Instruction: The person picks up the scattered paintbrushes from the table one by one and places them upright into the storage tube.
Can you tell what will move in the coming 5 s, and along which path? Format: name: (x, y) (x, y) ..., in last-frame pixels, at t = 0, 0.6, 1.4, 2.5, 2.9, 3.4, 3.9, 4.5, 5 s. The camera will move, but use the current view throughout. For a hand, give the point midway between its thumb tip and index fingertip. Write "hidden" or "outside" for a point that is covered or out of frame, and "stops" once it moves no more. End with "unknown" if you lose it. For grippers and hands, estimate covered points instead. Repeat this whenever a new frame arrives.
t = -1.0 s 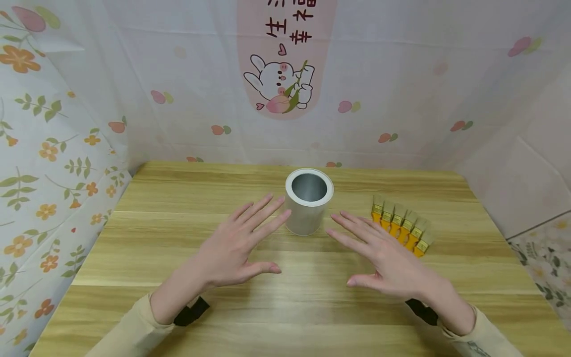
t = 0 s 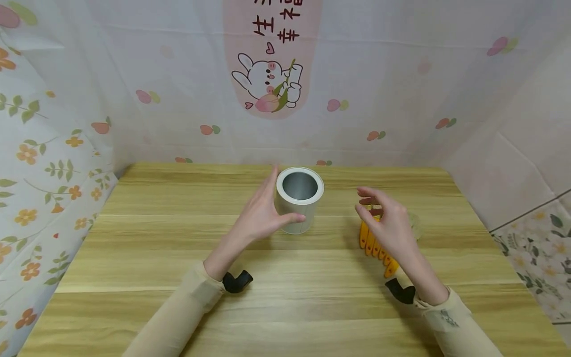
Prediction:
white metal storage tube: (299, 199) (298, 199) (296, 210) (296, 226) (297, 229) stops
orange-handled paintbrush: (366, 220) (363, 218) (361, 217) (358, 196) (361, 172) (341, 181) (320, 202) (293, 225) (293, 225)
left hand: (294, 190) (297, 191) (297, 202) (295, 219) (296, 223) stops
right hand: (361, 197) (368, 205) (363, 218) (364, 206) (363, 187) (341, 194) (327, 203) (331, 200) (372, 184)

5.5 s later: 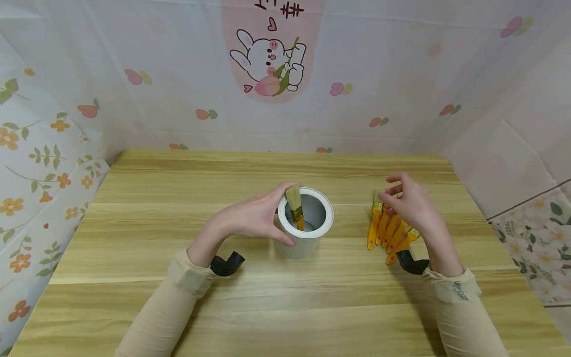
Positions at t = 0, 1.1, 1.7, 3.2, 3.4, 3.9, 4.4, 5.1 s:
orange-handled paintbrush: (376, 217) (370, 218) (370, 195) (348, 192) (334, 199) (308, 211) stops
right hand: (385, 188) (372, 206) (377, 183) (362, 187) (350, 193) (341, 197) (368, 176) (392, 178)

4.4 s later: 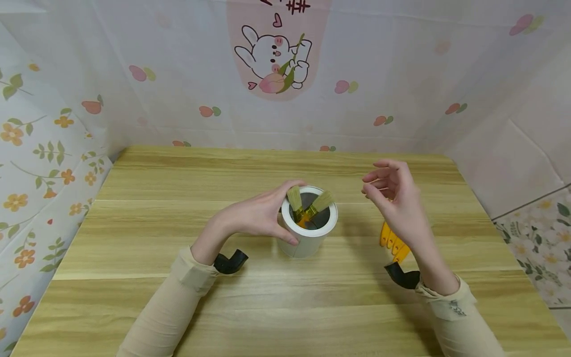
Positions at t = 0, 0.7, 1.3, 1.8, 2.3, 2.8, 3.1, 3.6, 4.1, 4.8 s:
orange-handled paintbrush: (390, 217) (390, 217) (390, 217) (388, 212) (384, 211) (387, 188) (391, 175) (395, 182) (355, 196) (323, 213)
right hand: (373, 175) (397, 177) (398, 194) (393, 203) (389, 202) (392, 183) (396, 172) (399, 178) (363, 191) (345, 198)

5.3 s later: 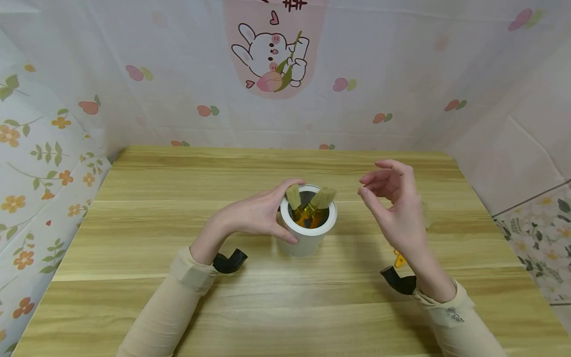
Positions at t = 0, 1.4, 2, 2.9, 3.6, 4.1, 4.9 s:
orange-handled paintbrush: (402, 218) (402, 218) (400, 216) (397, 209) (400, 175) (377, 175) (325, 209)
right hand: (373, 177) (418, 194) (406, 205) (404, 200) (402, 176) (377, 176) (334, 210)

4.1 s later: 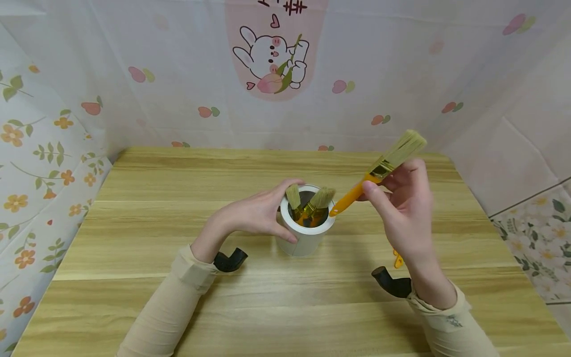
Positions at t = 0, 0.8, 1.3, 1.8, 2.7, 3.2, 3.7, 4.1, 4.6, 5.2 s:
orange-handled paintbrush: (376, 175) (324, 209) (317, 210) stops
orange-handled paintbrush: (409, 224) (409, 224) (409, 224) (409, 224) (409, 224) (408, 224) (407, 224) (407, 223) (407, 211) (406, 177)
right hand: (376, 175) (333, 210) (341, 205) (376, 188) (417, 200) (416, 210) (412, 215) (413, 214) (415, 206) (408, 177)

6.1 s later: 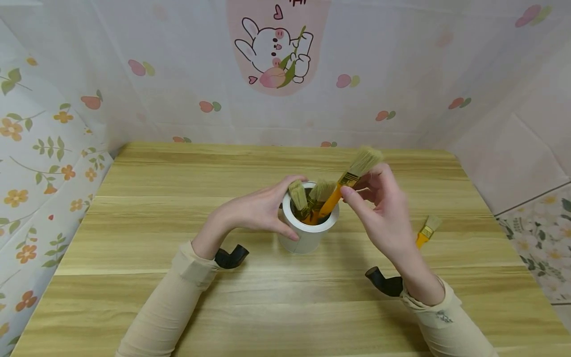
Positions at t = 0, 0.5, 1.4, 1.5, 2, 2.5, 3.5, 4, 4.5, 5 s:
orange-handled paintbrush: (344, 184) (322, 207) (313, 212) stops
orange-handled paintbrush: (422, 239) (422, 239) (422, 239) (422, 239) (422, 239) (422, 239) (418, 243) (416, 225) (395, 191) (368, 170)
right hand: (351, 182) (339, 197) (376, 182) (379, 183) (416, 194) (433, 212) (429, 229) (426, 210) (405, 181) (381, 162)

